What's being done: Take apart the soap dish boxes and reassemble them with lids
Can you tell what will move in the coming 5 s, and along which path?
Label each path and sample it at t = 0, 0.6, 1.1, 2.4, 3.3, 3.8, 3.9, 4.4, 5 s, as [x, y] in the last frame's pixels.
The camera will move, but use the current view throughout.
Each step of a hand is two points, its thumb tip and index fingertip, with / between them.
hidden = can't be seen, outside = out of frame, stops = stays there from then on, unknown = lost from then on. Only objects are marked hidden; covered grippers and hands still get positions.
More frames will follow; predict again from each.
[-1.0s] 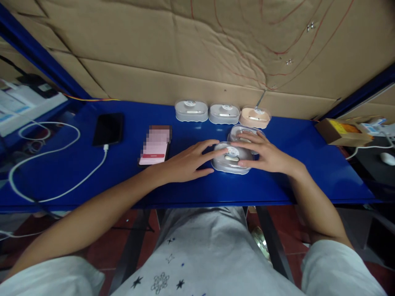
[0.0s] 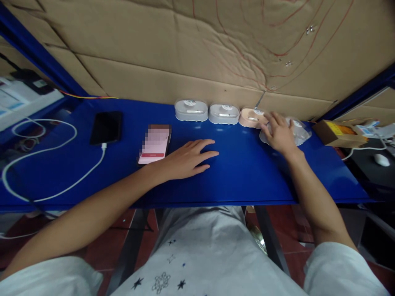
gray soap box with clear lid: [273, 136] [279, 140] [284, 144] [226, 117] stops
gray soap dish with cream base: [297, 132] [297, 132] [297, 132] hidden [255, 119] stops
clear lid with sticker: [297, 127] [297, 127] [297, 127] hidden [255, 114] stops
gray slotted soap dish: [224, 115] [222, 115] [213, 145] [210, 152] stops
clear lid with sticker: [225, 109] [222, 110] [213, 139] [212, 145] [212, 145] [212, 145] [212, 145] [210, 145] [209, 146]
peach slotted soap dish: [253, 118] [250, 126] [254, 141] [249, 167] [249, 167] [249, 167] [249, 167] [251, 147] [255, 141]
clear lid with sticker: [255, 113] [252, 121] [256, 134] [252, 162] [252, 162] [252, 162] [252, 162] [252, 141] [258, 135]
left hand: [208, 164]/[218, 155] [230, 132]/[234, 113] [247, 158]/[253, 137] [203, 127]/[201, 111] [206, 124]/[208, 121] [223, 133]/[225, 126] [223, 141]/[224, 130] [206, 165]/[218, 140] [212, 163]/[216, 134]
right hand: [261, 126]/[263, 116] [254, 136]/[250, 127] [280, 148]/[274, 133] unknown

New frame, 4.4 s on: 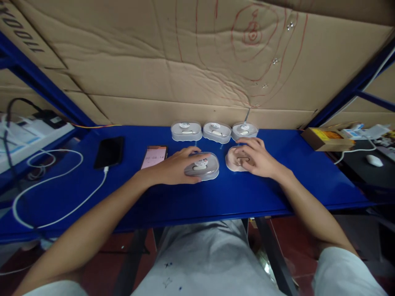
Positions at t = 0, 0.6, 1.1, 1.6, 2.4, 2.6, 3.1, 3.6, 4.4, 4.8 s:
gray slotted soap dish: [202, 168] [202, 169] [201, 175] [200, 182] [198, 161] [198, 162] [193, 162] stops
clear lid with sticker: [202, 161] [201, 162] [193, 149] [195, 156] [184, 148] stops
cream soap dish base: hidden hidden hidden hidden [198, 187] [197, 194] [199, 201] [192, 197] stops
peach slotted soap dish: [241, 160] [244, 154] [244, 154] [244, 154] [244, 154] [244, 154] [242, 153] [236, 166] stops
clear lid with sticker: [242, 154] [246, 148] [246, 148] [246, 148] [246, 148] [246, 148] [242, 148] [236, 160] [223, 151] [219, 149]
left hand: [200, 179]/[211, 155] [205, 178]/[209, 150] [199, 160]/[197, 143] [199, 163]/[203, 148] [199, 170]/[202, 162] [198, 174]/[202, 163] [202, 205]/[214, 179] [201, 197]/[213, 177] [205, 195]/[215, 174] [206, 194]/[215, 173]
right hand: [237, 163]/[231, 156] [211, 182]/[206, 157] [210, 191]/[203, 180] [208, 198]/[204, 189] [207, 200]/[204, 194] [205, 212]/[202, 204] [235, 150]/[236, 139] [233, 176]/[228, 151] [228, 154]/[222, 141] [233, 152]/[225, 146]

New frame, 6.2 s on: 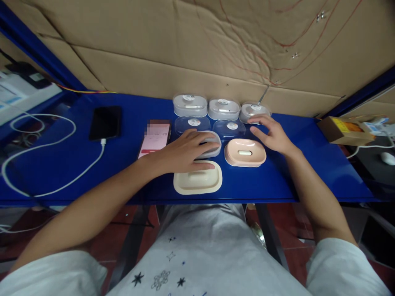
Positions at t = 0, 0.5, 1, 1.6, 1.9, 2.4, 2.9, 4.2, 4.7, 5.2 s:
gray slotted soap dish: [201, 143] [201, 144] [199, 144] [199, 144] [199, 144] [199, 144] [199, 144] [197, 173] [203, 148] [154, 91]
cream soap dish base: [197, 178] [197, 178] [197, 178] [197, 178] [197, 178] [197, 178] [198, 177] [198, 174] [204, 148] [154, 89]
peach slotted soap dish: [245, 153] [244, 150] [244, 141] [238, 143] [237, 146] [238, 147] [244, 146] stops
cream soap dish base: hidden [244, 162] [244, 162] [244, 162] [248, 172] [245, 177] stops
left hand: [212, 165]/[220, 148] [213, 165]/[221, 149] [214, 169]/[222, 155] [225, 190]/[235, 171] [226, 202]/[234, 192] [216, 176]/[222, 165] [192, 194]/[194, 174] [191, 190]/[189, 161] [178, 127]/[180, 125] [130, 74]/[145, 77]
right hand: [250, 132]/[246, 124] [245, 162]/[243, 160] [251, 144]/[244, 143] [241, 149]/[233, 146] [238, 156]/[232, 151] [237, 159]/[230, 155] [225, 161]/[212, 156] [210, 191]/[200, 184] [219, 162]/[208, 154] [198, 133]/[189, 115]

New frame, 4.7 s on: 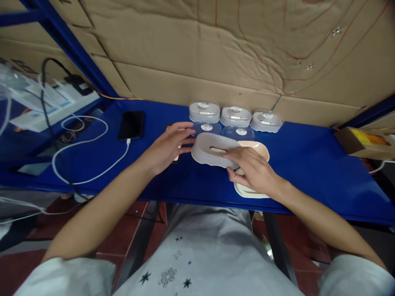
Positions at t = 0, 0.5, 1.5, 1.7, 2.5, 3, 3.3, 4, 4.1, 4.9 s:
gray slotted soap dish: [216, 151] [175, 99] [211, 137] [211, 138] [212, 140] [210, 140] [204, 136] [209, 134] [211, 134] [206, 129]
clear lid with sticker: [206, 128] [204, 130] [214, 138] [214, 140] [215, 143] [213, 141] [207, 130] [210, 128] [211, 128] [206, 123]
cream soap dish base: [217, 151] [175, 98] hidden hidden hidden hidden hidden hidden hidden hidden
cream soap dish base: [252, 184] [252, 184] [252, 184] [252, 184] [252, 184] [252, 184] [252, 184] [252, 184] [252, 184] [241, 184]
left hand: [194, 132]/[195, 129] [157, 85]/[169, 87] [195, 116]/[210, 127] [195, 117]/[210, 129] [198, 121]/[211, 129] [203, 136]/[211, 130] [195, 120]/[198, 123] [207, 146]/[203, 118] [204, 145]/[205, 121] [219, 171]/[225, 160]
right hand: [229, 166]/[220, 158] [209, 138]/[202, 121] [218, 159]/[213, 130] [218, 161]/[212, 133] [221, 159]/[211, 140] [218, 162]/[211, 137] [220, 154]/[214, 132] [229, 149]/[224, 136] [230, 148]/[225, 135] [237, 187]/[231, 184]

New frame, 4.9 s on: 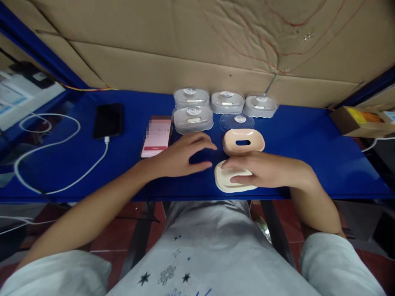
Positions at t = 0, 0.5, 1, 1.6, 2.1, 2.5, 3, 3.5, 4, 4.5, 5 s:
gray soap dish with cream base: [260, 107] [260, 107] [260, 107] [260, 107] [260, 107] [260, 107] [260, 107] [260, 107] [260, 107] [263, 107] [273, 133]
clear lid with sticker: [261, 100] [261, 100] [261, 100] [261, 100] [261, 100] [261, 100] [261, 100] [261, 100] [261, 100] [264, 100] [273, 126]
peach slotted soap dish: [243, 142] [235, 139] [218, 141] [210, 139] [208, 137] [210, 136] [210, 135] [211, 136] [227, 133] [231, 125] [231, 125]
clear lid with sticker: [238, 122] [238, 122] [238, 122] [235, 123] [236, 128] [216, 134] [215, 134] [216, 135] [229, 128] [234, 118] [234, 118]
cream soap dish base: [236, 176] [225, 167] [217, 153] [211, 140] [208, 138] hidden hidden hidden hidden hidden hidden
left hand: [212, 164]/[218, 152] [209, 180]/[216, 163] [205, 153]/[201, 118] [199, 137]/[197, 116] [196, 124]/[201, 125] [196, 123]/[203, 119] [194, 123]/[201, 119] [196, 127]/[202, 124] [195, 134]/[199, 125] [190, 135]/[193, 132] [196, 136]/[198, 136]
right hand: [232, 179]/[226, 177] [235, 145]/[230, 144] [215, 157]/[205, 152] [232, 133]/[228, 120] [235, 121]/[226, 110] [210, 151]/[212, 117] [208, 156]/[211, 118] [210, 159]/[211, 121] [225, 146]/[221, 123] [246, 112]/[243, 96] [261, 141]/[267, 114]

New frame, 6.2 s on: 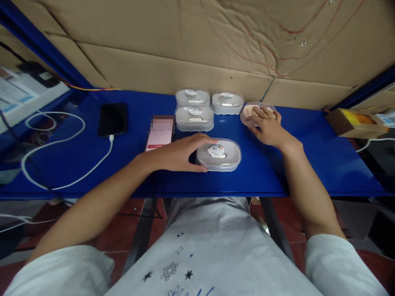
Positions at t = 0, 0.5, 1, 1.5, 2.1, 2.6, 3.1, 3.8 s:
gray soap box with clear lid: [227, 103] [227, 103] [226, 104] [233, 119] [239, 133] [224, 122] stops
gray soap dish with cream base: [218, 155] [220, 153] [213, 151] [208, 155] [208, 155] [208, 155] [209, 154] [199, 145]
clear lid with sticker: [218, 149] [219, 147] [212, 146] [206, 150] [206, 150] [206, 150] [208, 148] [243, 147]
gray slotted soap dish: [194, 119] [194, 119] [194, 119] [198, 119] [216, 116] [226, 104] stops
clear lid with sticker: [195, 112] [195, 112] [195, 112] [198, 111] [217, 108] [227, 97] stops
peach slotted soap dish: [257, 116] [261, 108] stops
clear lid with sticker: [259, 110] [263, 102] stops
left hand: [207, 173]/[220, 143] [209, 170]/[219, 140] [203, 166]/[214, 139] [194, 129]/[191, 124] [206, 128]/[212, 121] [219, 120]/[222, 107] [197, 170]/[211, 126] [187, 159]/[196, 127]
right hand: [248, 127]/[245, 121] [236, 119]/[230, 105] [230, 122]/[233, 103] [236, 120]/[234, 109] [237, 136]/[233, 130] [228, 128]/[226, 117] [214, 173]/[203, 148] [249, 162]/[242, 145]

